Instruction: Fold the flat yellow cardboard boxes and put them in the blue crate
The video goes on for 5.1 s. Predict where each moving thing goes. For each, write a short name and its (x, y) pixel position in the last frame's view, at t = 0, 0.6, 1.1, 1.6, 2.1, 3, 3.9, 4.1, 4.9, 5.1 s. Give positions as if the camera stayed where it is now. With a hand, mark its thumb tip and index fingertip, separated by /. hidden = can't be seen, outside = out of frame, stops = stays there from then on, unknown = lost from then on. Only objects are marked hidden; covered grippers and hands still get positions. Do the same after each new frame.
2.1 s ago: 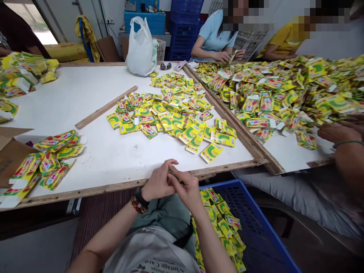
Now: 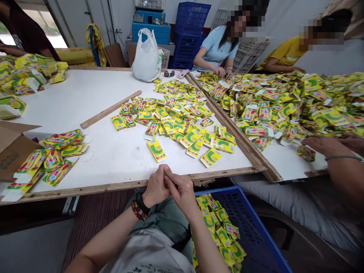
yellow cardboard box: (156, 150) (167, 159) (169, 174) (169, 180) (169, 177) (182, 172) (177, 173) (180, 177) hidden hidden
yellow cardboard box: hidden hidden hidden hidden hidden (228, 157) (228, 157) (228, 157) (185, 166) (185, 172)
left hand: (172, 183)/(171, 171) (163, 165)/(170, 158) (173, 182)/(165, 159) (173, 184)/(171, 172) (173, 185)/(167, 167) (178, 180)/(176, 166) (179, 182)/(177, 168) (185, 194)/(178, 166) (186, 174)/(178, 154) (185, 178)/(180, 164)
right hand: (167, 180)/(162, 169) (167, 161)/(163, 153) (170, 167)/(169, 159) (170, 175)/(169, 164) (171, 172)/(169, 166) (175, 174)/(179, 162) (168, 177)/(169, 162) (184, 185)/(179, 176) (189, 166)/(179, 156) (184, 168)/(180, 157)

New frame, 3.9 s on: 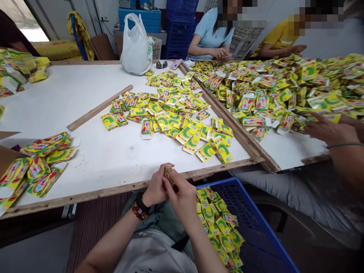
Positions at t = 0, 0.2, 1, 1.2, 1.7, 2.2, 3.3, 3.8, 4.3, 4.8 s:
yellow cardboard box: (224, 152) (224, 152) (180, 167) (181, 172) (178, 173) hidden hidden hidden hidden hidden
yellow cardboard box: (185, 134) (185, 134) (185, 134) (185, 134) (185, 134) (188, 130) (174, 179) (174, 175) hidden hidden
yellow cardboard box: (192, 143) (192, 143) (192, 143) (192, 143) (192, 143) (192, 143) (192, 143) (192, 143) (193, 148) (186, 166)
left hand: (175, 182)/(172, 167) (181, 195)/(174, 165) (182, 173)/(172, 153) (182, 177)/(175, 163) (184, 179)/(176, 161) (173, 139)/(188, 135) (180, 186)/(174, 166) (180, 188)/(176, 166) (187, 145)/(194, 144) (188, 172)/(184, 153)
right hand: (163, 179)/(163, 163) (180, 185)/(174, 176) (184, 165)/(174, 154) (179, 167)/(175, 155) (176, 166)/(171, 158) (210, 180)/(211, 169) (176, 177)/(171, 167) (174, 178)/(170, 168) (198, 161)/(196, 148) (193, 156)/(189, 147)

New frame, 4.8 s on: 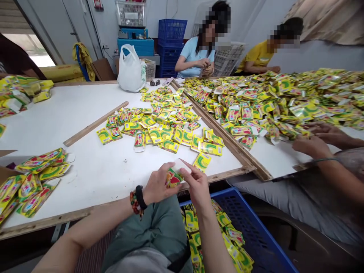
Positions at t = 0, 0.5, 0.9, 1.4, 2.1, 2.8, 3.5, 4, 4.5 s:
yellow cardboard box: (173, 178) (167, 187) (169, 193) hidden hidden hidden hidden hidden hidden
yellow cardboard box: (202, 162) (202, 162) (202, 162) (204, 158) (175, 187) (169, 186) hidden hidden hidden
yellow cardboard box: hidden hidden hidden (169, 167) (155, 174) (155, 174) (160, 173) (155, 190) (156, 187)
left hand: (178, 184)/(173, 165) (172, 196)/(168, 176) (180, 207)/(174, 179) (161, 180)/(171, 168) (180, 196)/(173, 177) (175, 194)/(170, 176) (151, 184)/(159, 167) (162, 195)/(157, 180) (164, 195)/(156, 173)
right hand: (179, 168)/(177, 158) (169, 181)/(168, 174) (175, 195)/(169, 185) (193, 165)/(189, 156) (176, 177)/(170, 168) (165, 186)/(164, 174) (159, 174)/(155, 169) (155, 181)/(154, 169) (156, 178)/(153, 172)

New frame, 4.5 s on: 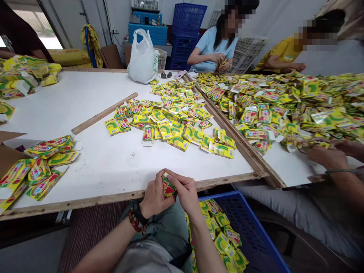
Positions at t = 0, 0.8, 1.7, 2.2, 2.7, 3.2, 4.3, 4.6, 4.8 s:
yellow cardboard box: (148, 134) (153, 141) (172, 189) (196, 220) hidden hidden hidden hidden hidden
yellow cardboard box: hidden hidden (176, 160) (176, 160) (182, 173) (174, 188) (174, 190) (175, 189) (171, 188)
left hand: (172, 193)/(165, 170) (151, 147)/(157, 137) (175, 198)/(171, 175) (187, 201)/(187, 173) (182, 180)/(179, 158) (177, 198)/(171, 176) (179, 197)/(179, 174) stops
right hand: (167, 176)/(163, 169) (172, 176)/(172, 165) (174, 182)/(173, 173) (195, 200)/(191, 190) (193, 174)/(179, 170) (177, 188)/(173, 177) (178, 184)/(176, 173) (179, 181)/(176, 173) (171, 186)/(169, 173)

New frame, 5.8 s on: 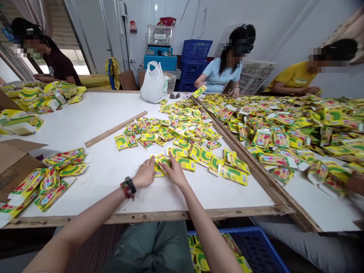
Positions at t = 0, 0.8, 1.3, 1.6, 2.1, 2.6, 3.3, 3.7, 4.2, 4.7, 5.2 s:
yellow cardboard box: (164, 162) (139, 217) (140, 216) (140, 214) (142, 213) (143, 214) (146, 212) (143, 213) (135, 215) (139, 215) (143, 216)
yellow cardboard box: (157, 168) (154, 176) stops
left hand: (156, 171)/(155, 157) (135, 199)/(146, 188) (141, 194)/(148, 185) (141, 193)/(149, 183) (141, 193)/(150, 185) (143, 196)/(150, 186) (162, 210)/(159, 186) (153, 206)/(151, 181) (145, 216)/(140, 185) (139, 210)/(141, 188) (140, 211)/(145, 189)
right hand: (163, 163)/(168, 151) (155, 227)/(154, 215) (166, 235)/(160, 219) (163, 238)/(161, 220) (161, 241)/(152, 226) (163, 241)/(155, 230) (168, 231)/(163, 223) (175, 238)/(172, 214) (152, 233)/(161, 213) (159, 235)/(158, 224) (152, 245)/(154, 216)

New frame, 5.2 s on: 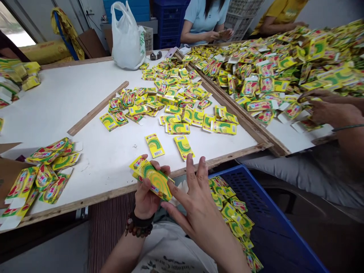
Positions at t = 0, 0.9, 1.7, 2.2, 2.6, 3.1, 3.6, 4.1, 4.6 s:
yellow cardboard box: (152, 178) (148, 182) (149, 182) (154, 169) (166, 175) (165, 172) hidden hidden hidden
yellow cardboard box: (155, 146) (155, 146) (155, 146) (155, 146) (155, 146) (155, 146) (155, 146) (156, 156) (173, 172)
left hand: (148, 177)/(146, 158) (147, 185)/(136, 160) (158, 199)/(144, 162) (166, 174)/(149, 155) (175, 176)/(165, 167) (175, 175)/(165, 161) (159, 171)/(155, 156) (167, 166)/(152, 148) (179, 177)/(169, 162)
right hand: (166, 200)/(162, 179) (176, 192)/(176, 175) (160, 197)/(157, 187) (169, 177)/(170, 159) (167, 173)/(163, 162) (167, 167)/(161, 158) (184, 174)/(186, 161) (161, 163)/(157, 145) (174, 171)/(165, 158)

